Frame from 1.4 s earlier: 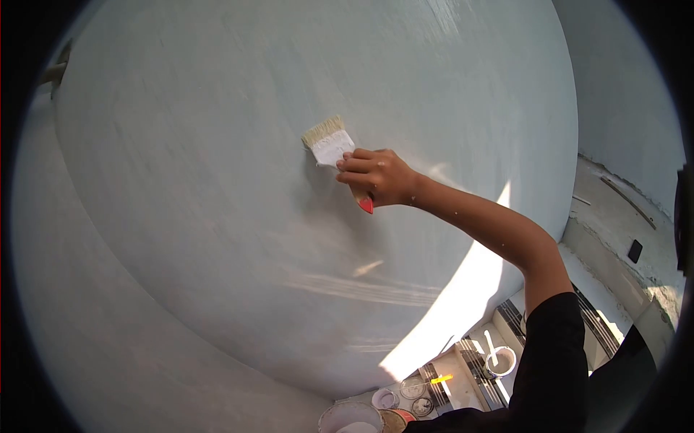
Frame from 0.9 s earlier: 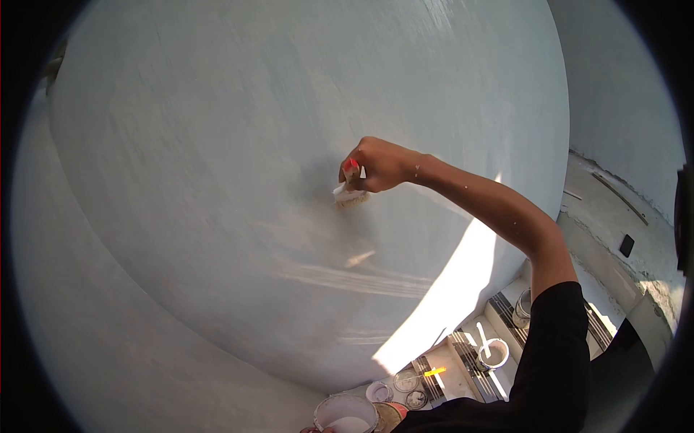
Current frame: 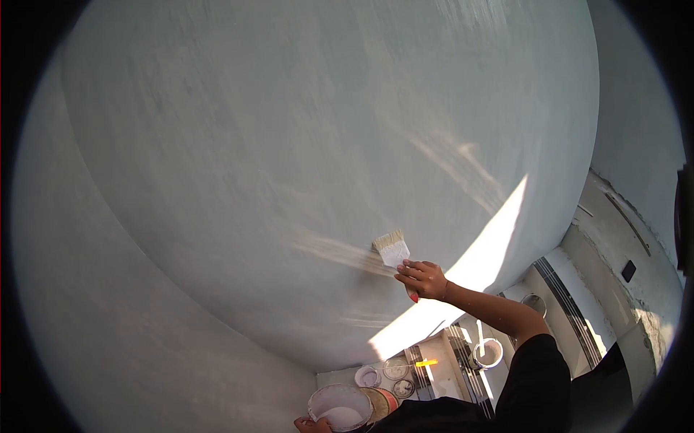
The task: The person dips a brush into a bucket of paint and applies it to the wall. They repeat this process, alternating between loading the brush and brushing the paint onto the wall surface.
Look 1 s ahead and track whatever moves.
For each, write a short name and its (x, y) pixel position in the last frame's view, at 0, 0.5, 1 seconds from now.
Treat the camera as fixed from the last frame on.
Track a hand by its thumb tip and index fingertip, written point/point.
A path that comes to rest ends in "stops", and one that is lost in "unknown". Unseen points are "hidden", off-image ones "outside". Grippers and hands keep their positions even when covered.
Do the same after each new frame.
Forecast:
paintbrush with red-tipped handle: (397, 258) (405, 238) hidden
right hand: (407, 281)/(398, 274) (413, 239)/(408, 238) unknown

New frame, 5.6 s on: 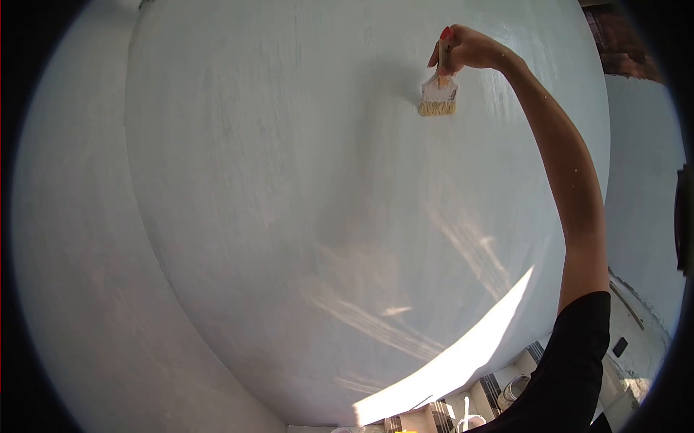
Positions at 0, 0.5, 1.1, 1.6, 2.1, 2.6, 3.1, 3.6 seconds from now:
paintbrush with red-tipped handle: hidden hidden (412, 347) (376, 401) (343, 424) (343, 428) (367, 382) (371, 177)
paint bucket with blue and red label: hidden hidden outside outside (327, 432) outside (331, 409) (332, 377)

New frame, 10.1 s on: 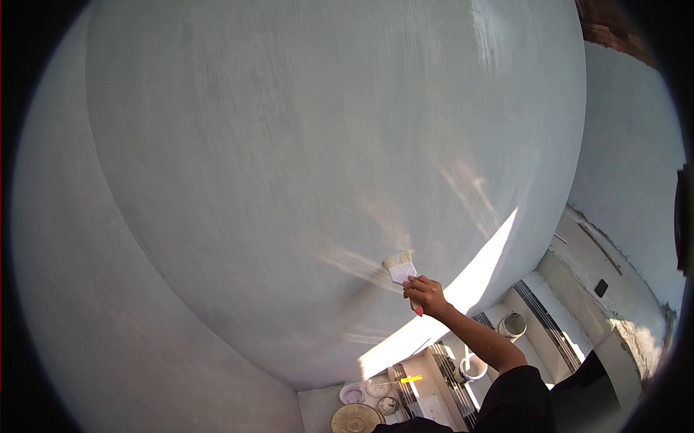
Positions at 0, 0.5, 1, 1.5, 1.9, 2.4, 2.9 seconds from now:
paintbrush with red-tipped handle: hidden hidden hidden (403, 330) (407, 259) (427, 102) (371, 297)

